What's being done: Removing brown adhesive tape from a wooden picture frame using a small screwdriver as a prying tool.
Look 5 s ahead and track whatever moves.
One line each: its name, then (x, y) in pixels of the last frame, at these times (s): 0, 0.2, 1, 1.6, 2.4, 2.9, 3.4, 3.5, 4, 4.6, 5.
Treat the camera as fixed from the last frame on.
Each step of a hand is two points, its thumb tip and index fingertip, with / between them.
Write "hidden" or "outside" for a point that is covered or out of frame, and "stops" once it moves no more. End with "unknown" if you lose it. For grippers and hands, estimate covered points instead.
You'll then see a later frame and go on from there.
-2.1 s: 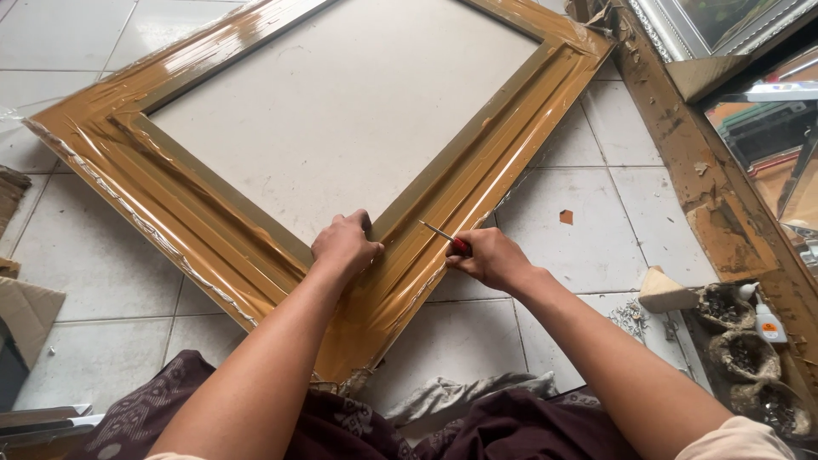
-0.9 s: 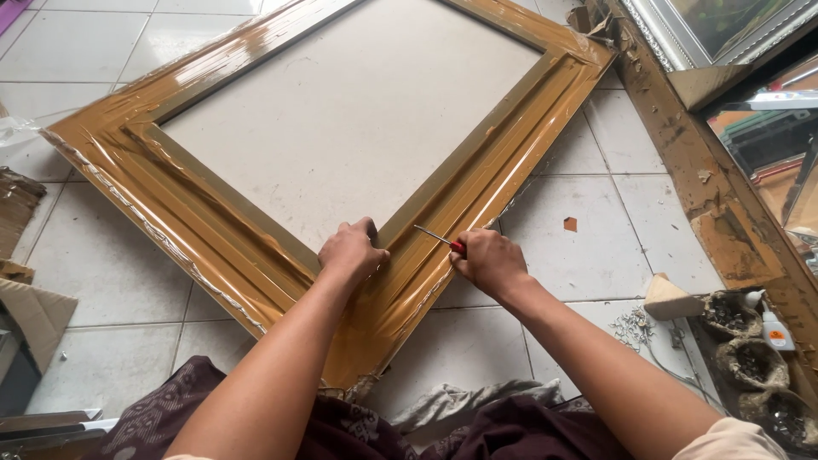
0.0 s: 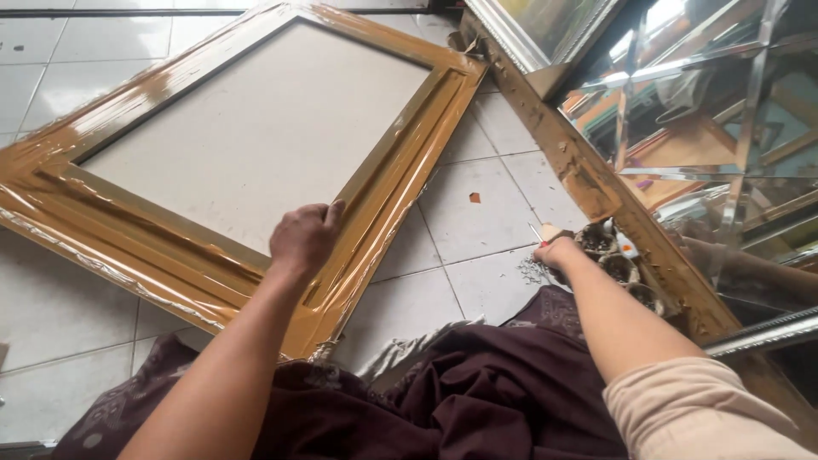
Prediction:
red-handled screwdriver: (541, 240) (519, 229) (399, 285) (398, 284) (394, 288) (398, 282) (396, 282) (395, 281) (392, 283) (368, 259) (361, 263)
left hand: (341, 208)/(341, 228) (317, 196)/(321, 211) (312, 264)/(300, 256) (312, 270)/(300, 270) stops
right hand: (530, 261)/(543, 261) (511, 247)/(521, 245) (406, 287)/(405, 285) (400, 281)/(401, 283) (397, 289)/(407, 299) (401, 281)/(409, 288) (402, 282)/(417, 287) (398, 282)/(411, 288) (396, 278)/(424, 296) (363, 288)/(371, 278) (368, 284)/(368, 277)

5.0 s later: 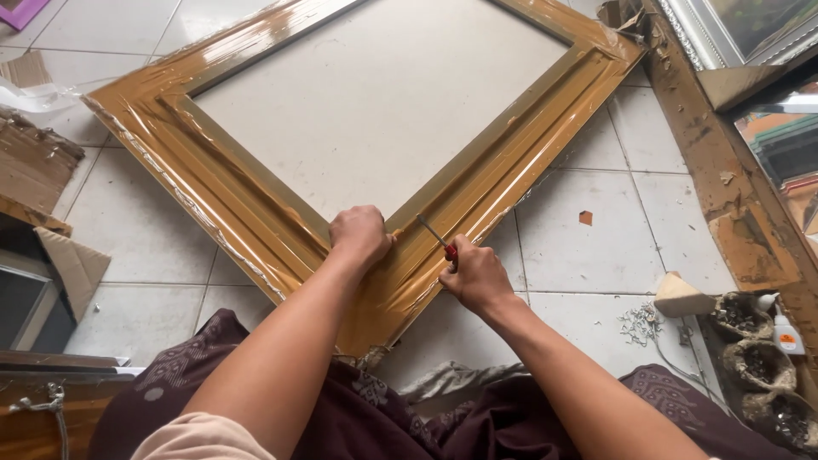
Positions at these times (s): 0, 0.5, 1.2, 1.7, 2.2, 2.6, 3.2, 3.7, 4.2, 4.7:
red-handled screwdriver: (444, 244) (486, 271) (474, 277) (459, 241) (459, 255) (456, 258) (450, 256) (449, 251) (455, 243) (462, 235)
right hand: (446, 269)/(447, 261) (490, 273)/(490, 282) (469, 273)/(486, 300) (441, 265)/(451, 261) (452, 270)/(448, 268) (453, 275)/(451, 270) (451, 273)/(451, 265) (446, 268)/(460, 271) (449, 262)/(457, 270) (452, 256)/(457, 259)

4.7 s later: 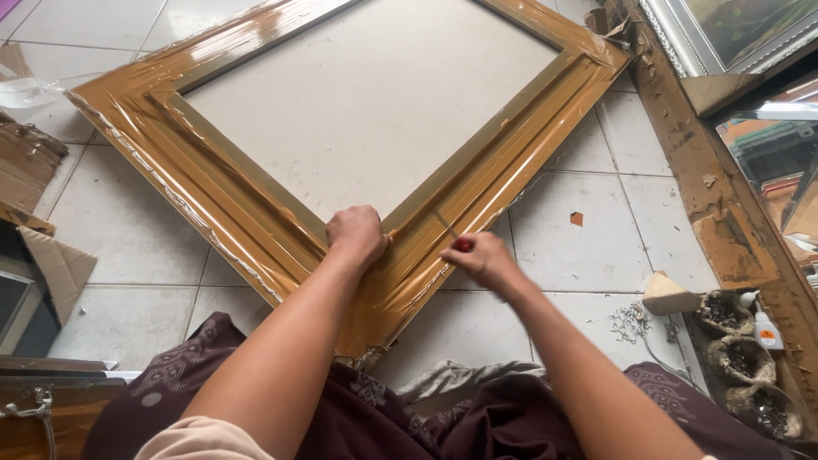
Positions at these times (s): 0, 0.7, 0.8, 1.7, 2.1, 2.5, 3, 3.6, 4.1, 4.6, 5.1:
red-handled screwdriver: (458, 238) (642, 280) (639, 276) (467, 287) (457, 286) (452, 274) (458, 285) (455, 290) (453, 286) (472, 250) (434, 258)
right hand: (447, 259)/(452, 262) (633, 298)/(631, 306) (628, 294)/(635, 300) (489, 316)/(470, 289) (480, 316)/(456, 284) (469, 299)/(447, 267) (471, 315)/(458, 284) (463, 302)/(456, 283) (457, 290)/(462, 316) (458, 264)/(469, 278) (434, 277)/(445, 278)

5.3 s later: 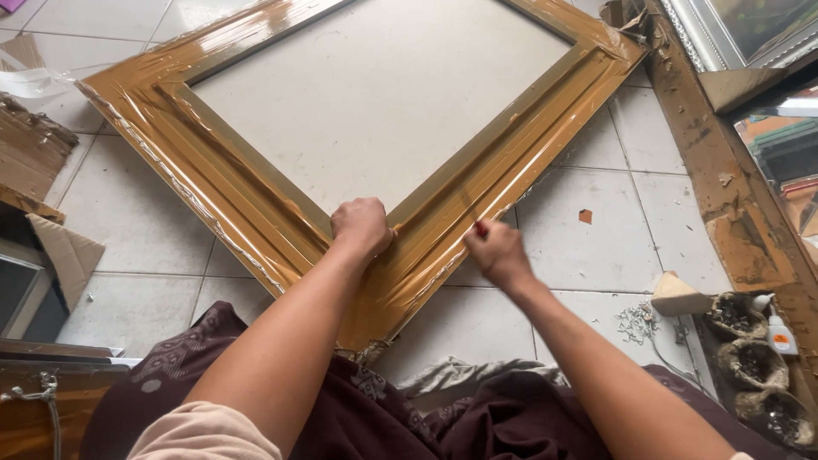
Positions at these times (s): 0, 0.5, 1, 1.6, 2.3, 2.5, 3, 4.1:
red-handled screwdriver: (477, 222) (602, 256) (472, 243) (472, 243) (501, 257) (494, 243) (524, 174) (485, 205)
large brown-taped wooden picture frame: (371, 102) (340, 99) (379, 104) (375, 108) (373, 103) (369, 95) stops
thin strip of tape: hidden hidden hidden (519, 203) (466, 256) (465, 246) (473, 225) (459, 237)
left hand: (390, 233)/(374, 227) (425, 250)/(430, 250) (443, 265)/(445, 259) (451, 269)/(453, 266) (397, 239)/(377, 233) (397, 223)/(377, 213) (441, 248)/(383, 200) (434, 271)/(383, 199)
right hand: (466, 235)/(471, 247) (594, 283)/(596, 275) (479, 250)/(469, 242) (478, 255)/(471, 250) (483, 242)/(491, 242) (481, 228)/(485, 223) (496, 184)/(507, 168) (474, 231)/(471, 223)

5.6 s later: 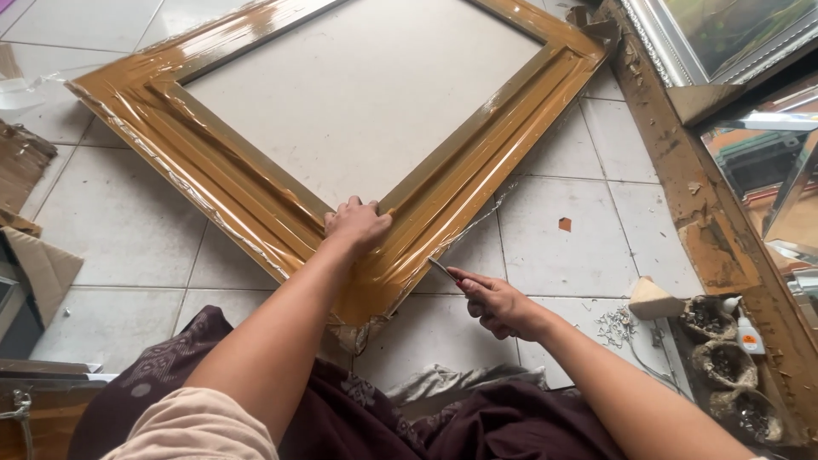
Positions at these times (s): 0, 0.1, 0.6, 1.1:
red-handled screwdriver: (454, 275) (454, 277) (429, 263) (510, 231)
left hand: (381, 221)/(377, 213) (382, 223)/(377, 214) (417, 267)/(372, 209) (425, 275)/(374, 206)
right hand: (465, 279)/(451, 267) (461, 285)/(450, 272) (434, 264)/(436, 294) (502, 213)/(498, 239)

